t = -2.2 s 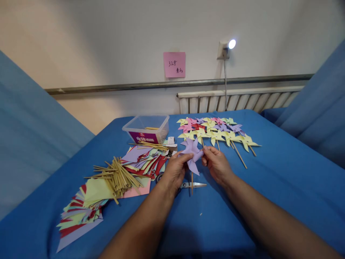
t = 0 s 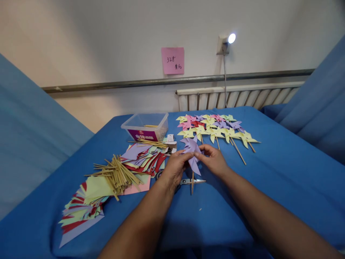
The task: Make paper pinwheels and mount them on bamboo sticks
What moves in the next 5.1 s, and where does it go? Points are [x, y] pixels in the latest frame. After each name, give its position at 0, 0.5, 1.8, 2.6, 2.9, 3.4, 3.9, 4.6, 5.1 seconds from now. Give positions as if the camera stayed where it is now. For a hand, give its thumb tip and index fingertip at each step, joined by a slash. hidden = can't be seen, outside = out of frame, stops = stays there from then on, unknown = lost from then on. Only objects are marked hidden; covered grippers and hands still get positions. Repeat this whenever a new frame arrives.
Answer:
purple paper pinwheel on a bamboo stick: [192, 152] [189, 150] [188, 148] [187, 147] [188, 147] [187, 146] [204, 138] stops
left hand: [196, 154]/[194, 152] [191, 150]/[188, 147] [187, 148]/[187, 146] [188, 147]/[186, 146] [187, 147]/[185, 144] [187, 146]/[185, 145] [183, 145]/[181, 143] [187, 149]/[186, 147] [189, 151]/[188, 149]
right hand: [194, 153]/[195, 150] [188, 162]/[195, 140] [196, 151]/[198, 158] [185, 166]/[190, 170] [185, 165]/[189, 169] [184, 165]/[190, 166] [205, 149]/[207, 154] [207, 149]/[209, 154] [206, 149]/[209, 155]

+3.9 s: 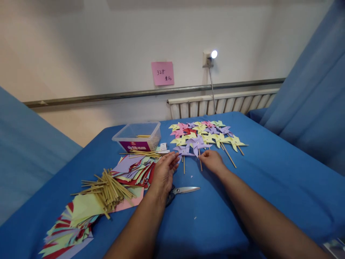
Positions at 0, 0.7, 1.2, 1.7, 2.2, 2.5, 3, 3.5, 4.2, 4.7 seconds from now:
purple paper square with diagonal cuts: [127, 163] [127, 163] [127, 163] [127, 163] [127, 163] [132, 162] [131, 164] [134, 164] [135, 147] [188, 148]
left hand: [177, 154]/[175, 153] [181, 158]/[180, 155] [183, 160]/[182, 158] [190, 172]/[191, 170] [146, 170]/[147, 165] [133, 171]/[131, 170] [125, 167]/[125, 167] [128, 170]/[131, 169] [133, 146]/[134, 145] [179, 157]/[184, 154]
right hand: [199, 156]/[201, 161] [201, 156]/[203, 161] [200, 156]/[204, 162] [193, 159]/[196, 165] [176, 163]/[179, 170] [177, 164]/[179, 170] [175, 167]/[178, 172] [176, 168]/[178, 173] [173, 164]/[174, 171] [195, 142]/[187, 144]

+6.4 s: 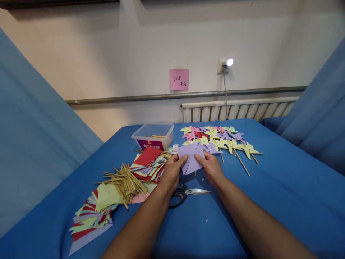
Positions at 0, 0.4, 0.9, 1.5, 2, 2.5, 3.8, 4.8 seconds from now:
purple paper square with diagonal cuts: [191, 158] [183, 155] [184, 155] [185, 156] [186, 156] [188, 157] [193, 157] [191, 160]
left hand: [189, 156]/[189, 153] [181, 153]/[180, 150] [185, 154]/[184, 151] [190, 158]/[188, 152] [191, 159]/[188, 150] [190, 159]/[187, 153] [192, 158]/[190, 161] [194, 162]/[193, 161]
right hand: [196, 155]/[193, 153] [191, 169]/[186, 160] [191, 163]/[191, 165] [192, 161]/[193, 165] [192, 161]/[193, 165] [195, 158]/[199, 151] [196, 157]/[197, 154] [193, 159]/[195, 155]

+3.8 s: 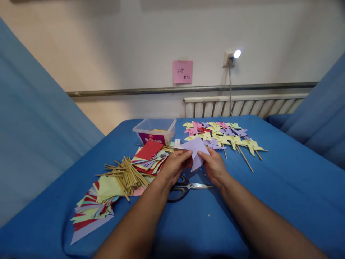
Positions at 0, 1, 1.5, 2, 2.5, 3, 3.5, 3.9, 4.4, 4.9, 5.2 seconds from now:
purple paper square with diagonal cuts: [195, 152] [193, 154] [192, 155] [185, 151] [188, 152] [189, 152] [189, 152] [189, 152] [196, 164] [194, 157] [195, 156]
left hand: [194, 152]/[192, 155] [196, 157]/[195, 156] [194, 157]/[194, 157] [187, 153]/[187, 147] [193, 155]/[192, 151] [195, 155]/[192, 151] [196, 156]/[192, 153] [194, 157]/[192, 158] [194, 169]/[193, 171] [195, 158]/[194, 156] [195, 156]/[194, 154]
right hand: [198, 152]/[198, 148] [194, 154]/[197, 150] [195, 155]/[198, 150] [192, 163]/[188, 160] [196, 155]/[197, 160] [195, 156]/[197, 161] [195, 156]/[197, 161] [195, 155]/[198, 151] [195, 165]/[194, 154] [194, 155]/[197, 150] [197, 153]/[201, 148]

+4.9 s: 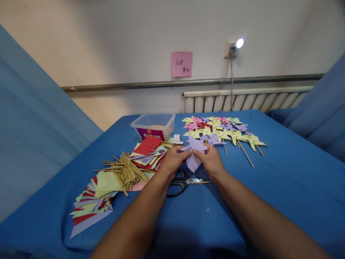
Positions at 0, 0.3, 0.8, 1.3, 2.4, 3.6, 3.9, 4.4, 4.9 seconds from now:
purple paper square with diagonal cuts: [193, 153] [194, 151] [191, 150] [188, 148] [190, 150] [193, 160] [193, 153] [193, 150] [185, 146]
left hand: [194, 153]/[192, 151] [193, 151]/[193, 149] [191, 150]/[189, 149] [188, 148]/[187, 143] [194, 151]/[192, 151] [193, 160]/[187, 162] [194, 155]/[190, 155] [194, 151]/[193, 147] [184, 146]/[183, 141]
right hand: [193, 150]/[196, 145] [196, 148]/[200, 143] [197, 148]/[201, 140] [190, 155]/[190, 154] [194, 152]/[196, 156] [193, 159]/[192, 147] [192, 151]/[196, 145] [195, 148]/[201, 143] [196, 153]/[195, 139]

